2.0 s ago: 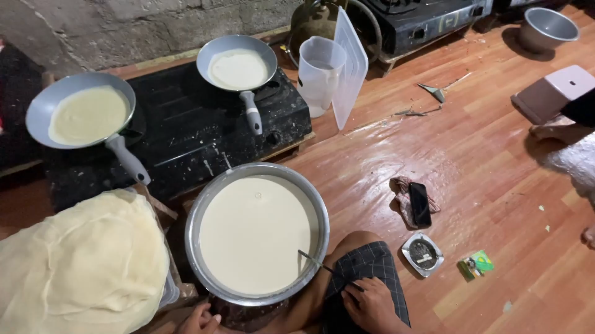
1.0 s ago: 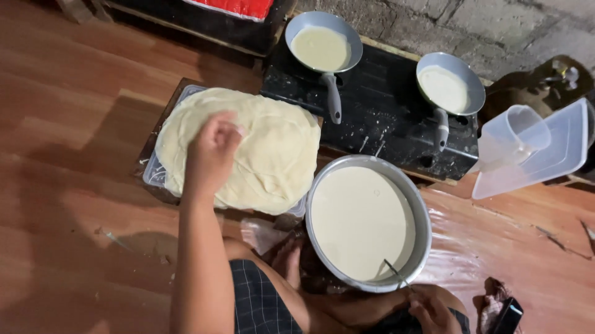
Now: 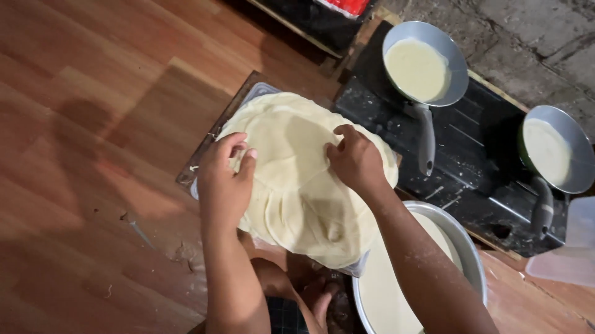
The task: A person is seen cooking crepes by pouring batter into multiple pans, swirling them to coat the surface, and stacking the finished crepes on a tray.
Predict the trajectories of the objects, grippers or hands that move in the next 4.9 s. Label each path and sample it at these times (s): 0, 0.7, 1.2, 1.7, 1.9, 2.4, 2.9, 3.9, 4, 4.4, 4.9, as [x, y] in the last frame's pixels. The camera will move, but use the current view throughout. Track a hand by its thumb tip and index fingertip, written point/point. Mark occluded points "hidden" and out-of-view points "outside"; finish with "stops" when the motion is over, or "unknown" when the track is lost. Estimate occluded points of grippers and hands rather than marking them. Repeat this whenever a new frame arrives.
thin round crepe: [286, 148] [292, 148] [288, 155] [285, 154] [285, 157] [267, 170] [237, 170] [261, 176] stops
thin round crepe: [335, 199] [335, 199] [335, 199] [335, 199] [335, 199] [335, 199] [335, 199] [356, 191] [356, 192] [386, 218] [436, 255]
left hand: [255, 157]/[246, 139] [278, 97]/[276, 107] [283, 120]/[284, 123] [276, 126]/[281, 115] [268, 130]/[271, 120] [247, 151]/[250, 140] [231, 130]/[232, 124] [347, 154]/[365, 151] [344, 157]/[355, 155] [358, 186]/[352, 185] [400, 197]/[399, 196]
right hand: [329, 151]/[338, 136] [331, 150]/[342, 136] [325, 137]/[324, 114] [315, 130]/[310, 126] [313, 130]/[308, 126] [305, 153]/[300, 147] [272, 140]/[268, 138] [380, 178]/[376, 170] [382, 181]/[377, 172] [397, 201]/[391, 196] [457, 221]/[450, 210]

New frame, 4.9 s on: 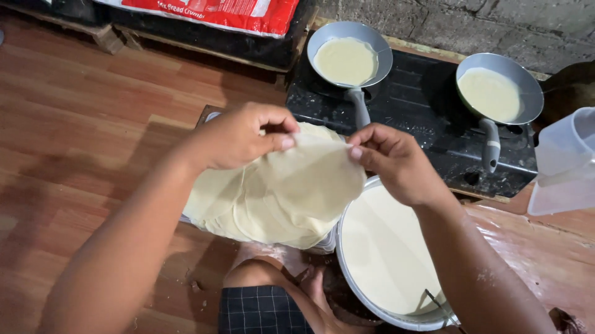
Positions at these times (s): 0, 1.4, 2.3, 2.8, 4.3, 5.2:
thin round crepe: [315, 176] [315, 151] [309, 159] [309, 159] [303, 123] [311, 152]
left hand: [288, 144]/[291, 144] [303, 119]/[306, 117] [223, 128]/[234, 122] [209, 137]/[214, 136] [272, 92]/[277, 93] [285, 120]/[287, 122]
right hand: [352, 153]/[347, 147] [346, 136]/[344, 128] [354, 168]/[352, 175] [282, 156]/[281, 154] [331, 116]/[328, 110] [355, 143]/[346, 131]

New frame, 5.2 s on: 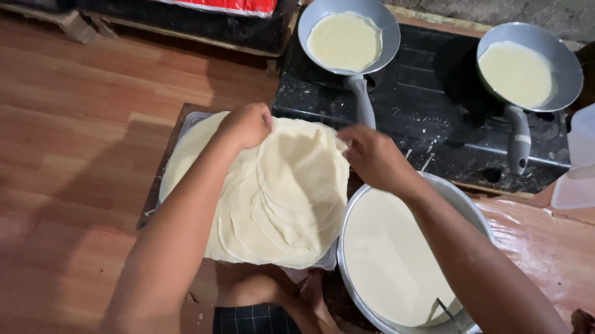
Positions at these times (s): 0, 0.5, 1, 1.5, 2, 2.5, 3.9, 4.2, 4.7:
grey frying pan with plain grey handle: [349, 35] [349, 35] [349, 35] [349, 35] [349, 35] [349, 35] [349, 35] [349, 35] [294, 25]
thin round crepe with curled edges: [344, 42] [344, 42] [344, 42] [344, 42] [344, 42] [344, 42] [344, 42] [344, 42] [297, 19]
left hand: [266, 127]/[269, 128] [302, 174]/[300, 164] [317, 194]/[311, 184] [324, 181]/[327, 175] [339, 226]/[338, 215] [356, 327]/[356, 309] [326, 287]/[314, 280] [323, 284]/[323, 272] [328, 291]/[328, 282]
right hand: [348, 154]/[338, 139] [329, 157]/[330, 140] [333, 157]/[334, 139] [335, 148]/[331, 134] [344, 181]/[343, 164] outside [528, 294]/[537, 279] [383, 129]/[387, 116] [325, 136]/[322, 131]

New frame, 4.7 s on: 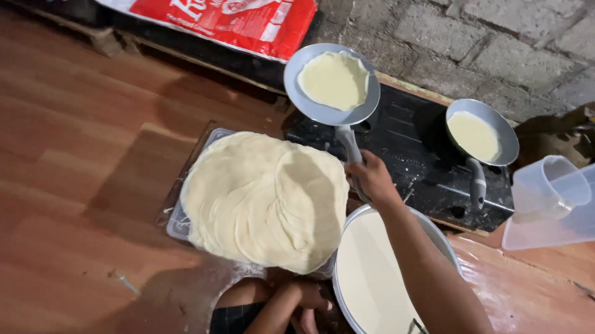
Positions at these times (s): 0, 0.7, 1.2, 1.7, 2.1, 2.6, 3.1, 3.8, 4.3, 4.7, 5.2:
grey frying pan with plain grey handle: [332, 84] [279, 128] [378, 92] [358, 100] [353, 106] stops
grey frying pan with white-banded handle: [482, 133] [482, 133] [482, 133] [482, 133] [498, 155] [435, 155] [270, 167] [479, 135] [494, 144] [489, 156] [489, 156]
thin round crepe with curled edges: [334, 81] [253, 149] [248, 176] [248, 176] [248, 176] [248, 176] hidden hidden hidden hidden hidden
thin round pale crepe: [474, 135] [474, 135] [474, 135] [474, 135] [490, 158] [428, 158] [341, 179] [228, 207] stops
left hand: [324, 308]/[323, 301] [326, 312]/[316, 305] [326, 319]/[316, 301] [320, 323]/[315, 304] [322, 326]/[312, 319] [320, 326]/[328, 314] [315, 312]/[304, 304] [311, 318]/[304, 314] [315, 315]/[315, 305] [315, 314]/[302, 308] [317, 321]/[307, 312]
right hand: [350, 167]/[347, 163] [352, 226]/[346, 194] [394, 155]/[390, 152] [378, 158]/[372, 151] [487, 208]/[486, 213] [481, 283]/[472, 270] [368, 315]/[365, 277] [491, 214]/[486, 204] [492, 199]/[487, 197] [496, 269]/[481, 261] outside

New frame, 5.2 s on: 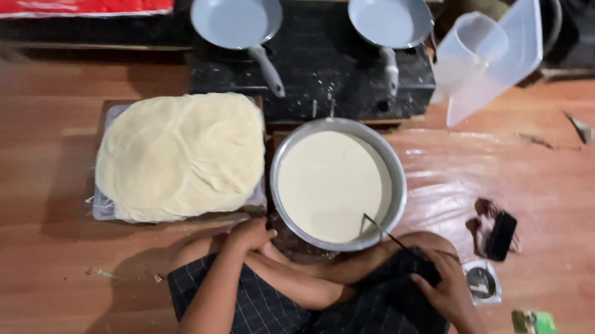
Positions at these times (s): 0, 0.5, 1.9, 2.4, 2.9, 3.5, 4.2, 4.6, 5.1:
metal ladle with black handle: [390, 237] [356, 208] [369, 203] [356, 213] [351, 212] [354, 231] [391, 244] [396, 236] [403, 246]
left hand: [271, 233]/[264, 229] [273, 229]/[261, 225] [266, 229]/[257, 233] [264, 230]/[257, 232] [266, 228]/[257, 230] [261, 232]/[255, 231] [276, 238]/[277, 228] [276, 128]/[274, 116] [280, 64]/[279, 67]
right hand: [414, 279]/[422, 249] [357, 212]/[351, 211] [361, 198]/[358, 201] [347, 211]/[343, 208] [348, 210]/[345, 210] [359, 252]/[358, 242] [400, 266]/[399, 255] [410, 257]/[410, 247] [423, 259]/[423, 250]

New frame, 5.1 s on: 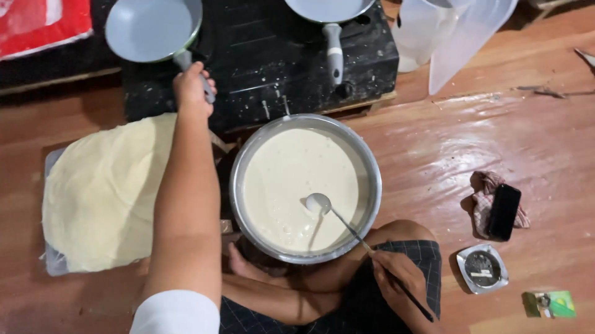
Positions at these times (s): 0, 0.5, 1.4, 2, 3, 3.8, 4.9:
grey frying pan with plain grey handle: [154, 25] [171, 78] [269, 235] [294, 216] [254, 223] [309, 227] [186, 87]
metal ladle with black handle: [365, 246] [371, 242] [352, 261] [364, 292] [345, 293] [380, 294] [375, 260]
left hand: [197, 65]/[198, 68] [206, 199]/[204, 201] [249, 333]/[252, 319] [244, 301]/[242, 285] [223, 302]/[234, 293] outside/[249, 305] [184, 204]/[179, 200]
right hand: [376, 264]/[373, 255] [377, 247]/[378, 245] [366, 270]/[365, 260] [379, 325]/[372, 314] [359, 326]/[353, 317] outside [399, 299]/[396, 288]

